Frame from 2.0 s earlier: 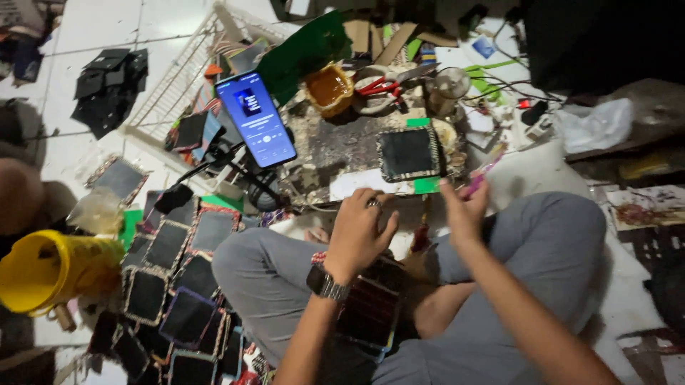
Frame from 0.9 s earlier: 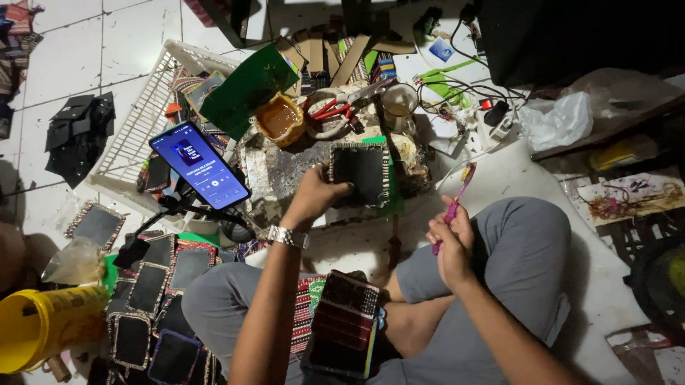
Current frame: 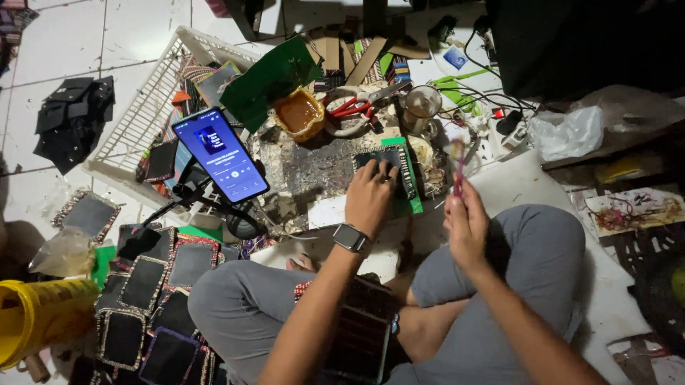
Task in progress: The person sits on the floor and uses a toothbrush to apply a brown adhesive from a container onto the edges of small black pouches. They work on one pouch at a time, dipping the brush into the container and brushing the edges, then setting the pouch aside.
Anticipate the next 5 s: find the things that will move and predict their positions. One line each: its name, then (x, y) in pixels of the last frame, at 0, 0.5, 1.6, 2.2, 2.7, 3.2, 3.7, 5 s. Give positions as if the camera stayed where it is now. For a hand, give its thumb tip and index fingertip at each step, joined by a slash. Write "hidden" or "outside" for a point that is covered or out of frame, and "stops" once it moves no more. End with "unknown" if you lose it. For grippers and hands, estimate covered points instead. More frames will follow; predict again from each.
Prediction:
pink toothbrush: (458, 176) (325, 114) (373, 91) (428, 157) (434, 178) (437, 200) (433, 204) (430, 218)
black pouch with patterned trim: (384, 174) (367, 168) (387, 175) stops
left hand: (390, 183)/(397, 170) (397, 181)/(397, 189) (380, 191)/(384, 191) (384, 211)/(393, 178) (387, 209)/(390, 178) (390, 193)/(390, 174) (387, 187)/(390, 175) (387, 187)/(389, 175)
right hand: (455, 200)/(458, 174) (335, 125)/(335, 116) (401, 106)/(389, 89) (444, 164)/(438, 155) (452, 181)/(444, 174) (458, 207)/(449, 195) (446, 218)/(442, 205) (447, 232)/(442, 219)

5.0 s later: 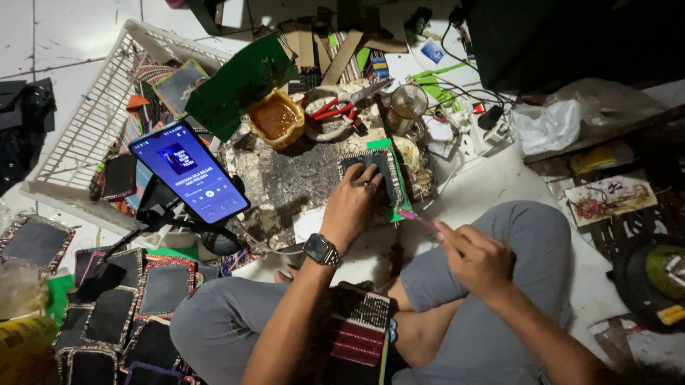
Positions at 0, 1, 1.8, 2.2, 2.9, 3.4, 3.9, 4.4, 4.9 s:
pink toothbrush: (425, 222) (466, 204) (363, 117) (294, 109) (337, 121) (431, 153) (431, 175) (429, 181) (431, 208)
left hand: (378, 192)/(378, 178) (399, 200)/(372, 168) (414, 215)/(378, 168) (415, 213)/(378, 193) (408, 209)/(380, 173) (385, 194)/(381, 172) (381, 197)/(380, 173) (372, 210)/(375, 174) (370, 200)/(378, 173)
right hand: (443, 237)/(437, 224) (476, 220)/(471, 206) (386, 129)/(376, 107) (319, 119)/(307, 110) (360, 126)/(349, 123) (452, 164)/(443, 152) (449, 181)/(437, 173) (450, 191)/(440, 182) (449, 216)/(438, 205)

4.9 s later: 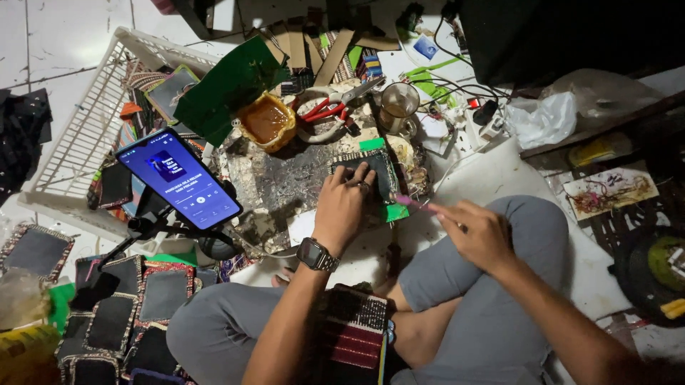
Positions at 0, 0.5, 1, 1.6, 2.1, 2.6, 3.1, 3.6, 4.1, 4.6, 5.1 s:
pink toothbrush: (424, 207) (422, 201) (421, 219) (437, 220) (489, 200) (474, 198) (493, 192) (498, 194) (504, 196) (512, 198) (516, 202)
black pouch with patterned trim: (364, 179) (364, 178) (364, 178) (366, 176) (359, 175) (360, 175) (332, 280) outside (97, 383) stops
red and yellow handled tool: (393, 255) (393, 255) (393, 255) (393, 255) (393, 255) (393, 255) hidden hidden hidden (393, 230) (392, 219)
left hand: (364, 201)/(371, 174) (362, 193)/(370, 176) (361, 196)/(370, 174) (356, 201)/(363, 185) (346, 188)/(326, 188) (360, 183)/(334, 170) (280, 349)/(250, 306) outside outside (412, 253)/(401, 260) (393, 240)/(396, 244)
right hand: (442, 215)/(431, 205) (437, 213)/(428, 202) (436, 234)/(427, 222) (452, 235)/(443, 219) (481, 240)/(475, 204) (471, 239)/(463, 206) (493, 193)/(478, 186) unknown

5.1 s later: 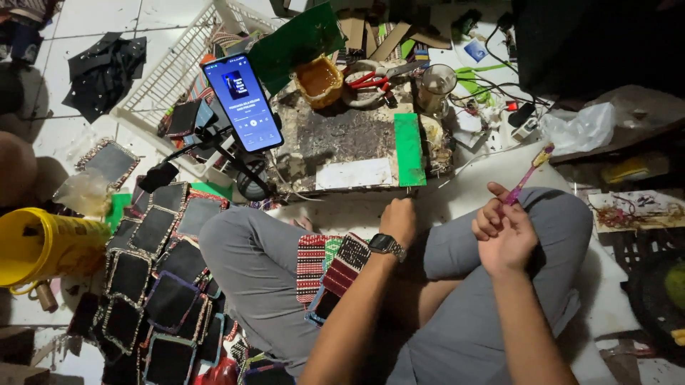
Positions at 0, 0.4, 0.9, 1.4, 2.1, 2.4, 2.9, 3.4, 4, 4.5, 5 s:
pink toothbrush: (524, 179) (524, 184) (528, 184) (532, 182) (529, 178) (532, 179) (532, 178) (458, 134) (437, 134) (442, 139) (474, 145)
left hand: (406, 212)/(407, 217) (410, 215)/(410, 218) (416, 207)/(408, 209) (420, 217)/(413, 218) (415, 225)/(407, 219) (418, 222)/(410, 220) (417, 215)/(413, 219) (416, 214)/(417, 218) (416, 215)/(409, 226) (418, 211)/(416, 218) (420, 208)/(418, 219)
right hand: (505, 209)/(493, 184) (507, 213)/(493, 185) (509, 214)/(496, 188) (510, 212)/(499, 187) (514, 203)/(501, 181) (518, 204)/(504, 182) (519, 202)/(506, 181) (432, 149)/(441, 153) (423, 148)/(442, 153) (429, 148)/(444, 154) (465, 149)/(462, 164)

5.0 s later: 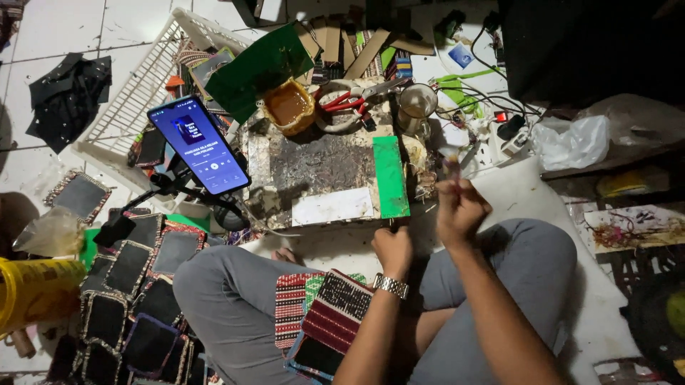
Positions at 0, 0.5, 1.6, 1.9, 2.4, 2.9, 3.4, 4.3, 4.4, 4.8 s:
pink toothbrush: (453, 171) (451, 207) (457, 193) (451, 190) (460, 194) (467, 195) (476, 194) (452, 188) (443, 192) (457, 189)
black pouch with red striped back: (336, 310) (336, 310) (336, 310) (336, 310) (336, 310) (336, 310) (336, 310) (344, 303) (347, 305) (342, 283)
red and yellow handled tool: (393, 225) (393, 221) (394, 223) (393, 225) (408, 200) (409, 185) (403, 198) stops
left hand: (403, 230)/(402, 242) (420, 222)/(418, 234) (414, 216)/(422, 224) (413, 225)/(406, 234) (412, 212)/(407, 228) (428, 206)/(420, 212) (432, 253)/(414, 245) (324, 297)/(324, 262) (326, 299)/(327, 262) (330, 279)/(334, 268)
right hand: (444, 176)/(442, 191) (428, 226)/(425, 222) (436, 212)/(433, 208) (429, 211)/(426, 208) (435, 210)/(435, 206) (439, 213)/(440, 208) (447, 214)/(446, 211) (430, 212)/(431, 208) (425, 212)/(425, 208) (437, 208)/(436, 205)

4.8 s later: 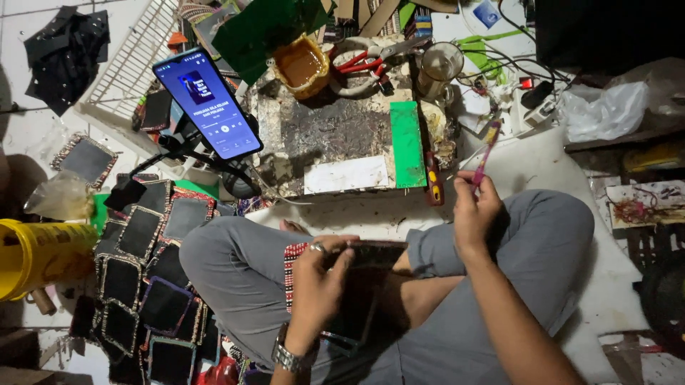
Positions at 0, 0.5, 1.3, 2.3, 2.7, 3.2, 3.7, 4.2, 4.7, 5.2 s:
pink toothbrush: (483, 160) (493, 158) (463, 153) (446, 176) (402, 122) (304, 59) (312, 58) (334, 61) (420, 52) (458, 140)
black pouch with red striped back: (362, 255) (370, 167) (396, 145) (398, 149) (400, 152) (405, 162) (405, 162) (400, 156) (396, 146) (397, 147)
left hand: (350, 250)/(355, 240) (356, 190)/(371, 167) (411, 163)/(417, 127) (408, 165)/(410, 118) (411, 160)/(405, 127) (401, 167)/(394, 153) (401, 160)/(388, 156) (398, 150)/(385, 143) (404, 155)/(400, 119) (406, 157)/(404, 119)
right hand: (460, 181)/(459, 178) (464, 179)/(465, 172) (454, 172)/(448, 161) (449, 199)/(454, 175) (415, 140)/(406, 122) (325, 69)/(316, 65) (330, 67)/(323, 64) (360, 74)/(351, 67) (426, 61)/(418, 38) (470, 149)/(463, 139)

